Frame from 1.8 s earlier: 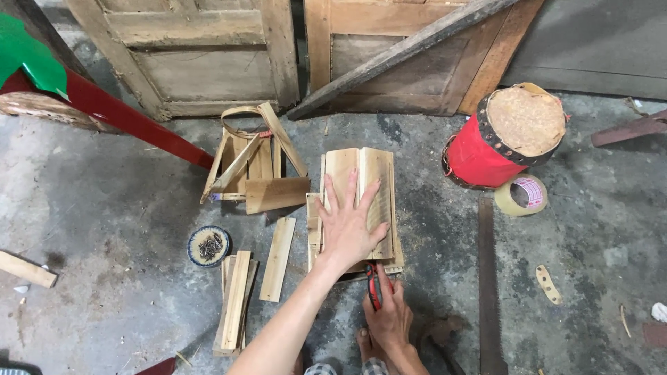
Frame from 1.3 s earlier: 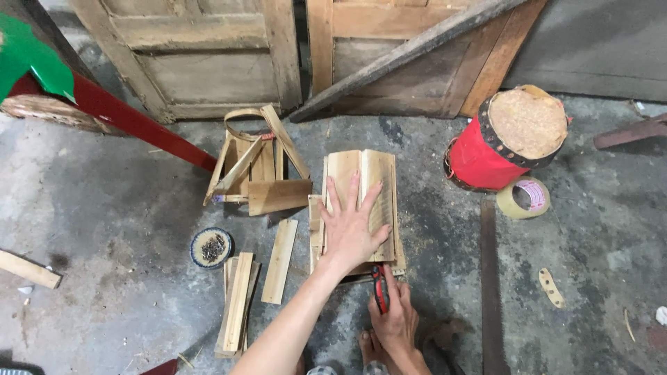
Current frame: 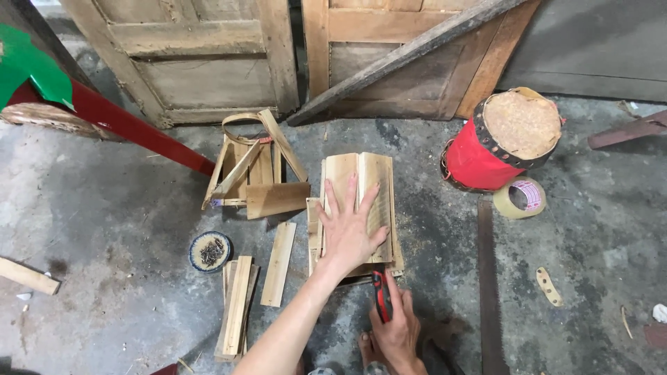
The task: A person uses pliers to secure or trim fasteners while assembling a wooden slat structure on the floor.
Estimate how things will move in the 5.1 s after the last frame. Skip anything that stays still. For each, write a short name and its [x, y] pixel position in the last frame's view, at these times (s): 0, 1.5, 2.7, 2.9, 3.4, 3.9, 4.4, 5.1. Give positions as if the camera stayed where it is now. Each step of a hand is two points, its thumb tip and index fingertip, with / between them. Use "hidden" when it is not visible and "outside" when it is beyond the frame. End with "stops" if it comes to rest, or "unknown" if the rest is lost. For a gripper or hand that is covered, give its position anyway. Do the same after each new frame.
red and black pliers: [380, 292] [473, 298] [478, 288] stops
left hand: [385, 229]/[377, 184] [384, 233]/[375, 187] [384, 232]/[375, 186] [383, 233]/[375, 186] [385, 232]/[379, 186] [376, 211]/[346, 167] [302, 201]/[303, 203] [323, 205]/[329, 217]
right hand: [377, 307]/[388, 273] [465, 318]/[485, 290] [404, 299]/[404, 278] [368, 277]/[371, 276] [371, 272]/[369, 267] [399, 274]/[396, 261] [409, 204]/[403, 206] [400, 205]/[389, 213]

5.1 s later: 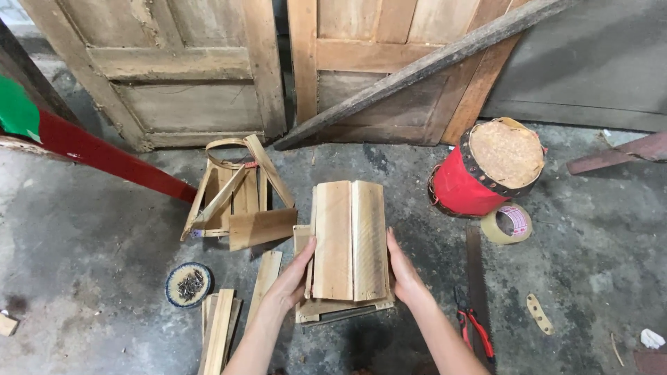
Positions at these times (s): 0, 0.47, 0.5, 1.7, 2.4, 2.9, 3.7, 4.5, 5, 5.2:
wooden slat cylinder: [349, 241] [353, 243] [354, 243] [360, 221] [361, 214] [369, 212] [359, 218] [356, 238] [364, 252] [361, 252]
left hand: [313, 235]/[319, 244] [321, 234]/[321, 240] [321, 234]/[322, 239] [337, 220]/[324, 223] [340, 202]/[331, 212] [358, 196]/[343, 207] [346, 196]/[335, 212] [329, 238]/[322, 233] [327, 247]/[330, 223] [325, 239]/[333, 224]
right hand: [390, 232]/[380, 239] [396, 234]/[382, 242] [397, 234]/[381, 242] [403, 221]/[382, 230] [402, 207]/[376, 220] [404, 207]/[376, 220] [402, 209]/[373, 222] [399, 233]/[374, 240] [405, 274]/[385, 259] [400, 276]/[379, 261]

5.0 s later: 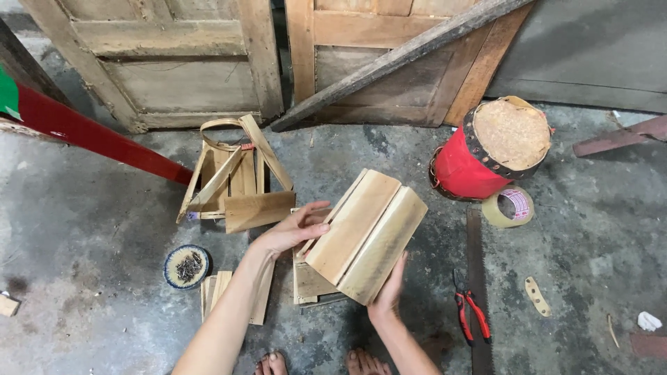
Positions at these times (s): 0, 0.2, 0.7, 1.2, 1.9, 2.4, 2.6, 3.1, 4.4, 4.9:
wooden slat cylinder: [364, 235] [361, 235] [361, 233] [369, 236] [366, 234] [365, 234] [366, 235] [364, 234] [336, 225] [336, 228]
left hand: [326, 231]/[329, 206] [324, 222]/[332, 207] [323, 220]/[331, 207] [342, 229]/[335, 206] [329, 274]/[327, 265] [331, 272]/[331, 262] [330, 272]/[333, 265] [330, 276]/[332, 266] [333, 275]/[315, 270] [331, 277]/[325, 272]
right hand: [406, 256]/[386, 242] [400, 258]/[379, 244] [399, 254]/[376, 249] [414, 210]/[425, 198] [414, 211]/[417, 202] [413, 211]/[417, 201] [417, 214]/[434, 197] [402, 250]/[376, 249] outside/[446, 364] [457, 324]/[483, 306]

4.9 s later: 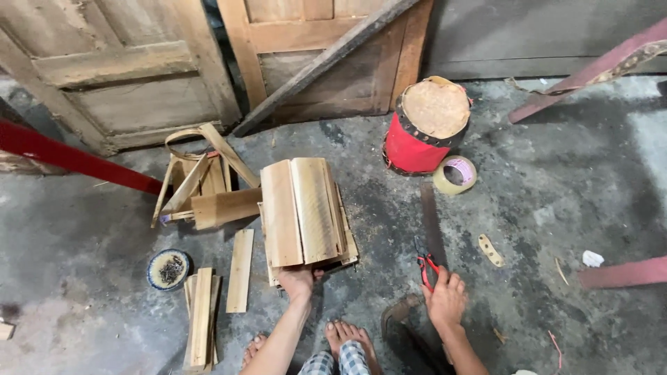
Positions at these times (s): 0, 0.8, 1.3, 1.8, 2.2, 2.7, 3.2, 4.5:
red and black pliers: [426, 266] [329, 281] [324, 280] stops
left hand: [302, 257]/[297, 253] [308, 264]/[298, 258] [306, 264]/[305, 258] [305, 265]/[295, 260] [307, 266]/[295, 259] [308, 265]/[293, 259] [304, 267]/[294, 262] [311, 276]/[299, 268]
right hand: [422, 286]/[443, 266] [331, 297]/[338, 272] [326, 292]/[333, 273] [325, 294]/[328, 271] [326, 290]/[332, 269] [326, 289]/[330, 269] [324, 288]/[334, 265] [326, 293]/[334, 260]

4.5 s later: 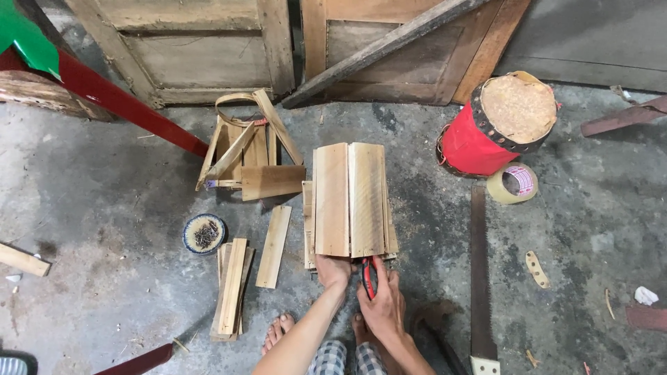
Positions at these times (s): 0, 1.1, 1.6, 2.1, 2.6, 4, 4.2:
red and black pliers: [368, 277] [372, 278] [369, 278] [372, 279] [369, 278] [469, 331] [469, 331]
right hand: [364, 288]/[377, 256] [367, 287]/[378, 257] [365, 292]/[375, 256] [370, 292]/[379, 258] [367, 287]/[378, 254] [383, 272]/[415, 224] [363, 260]/[402, 216]

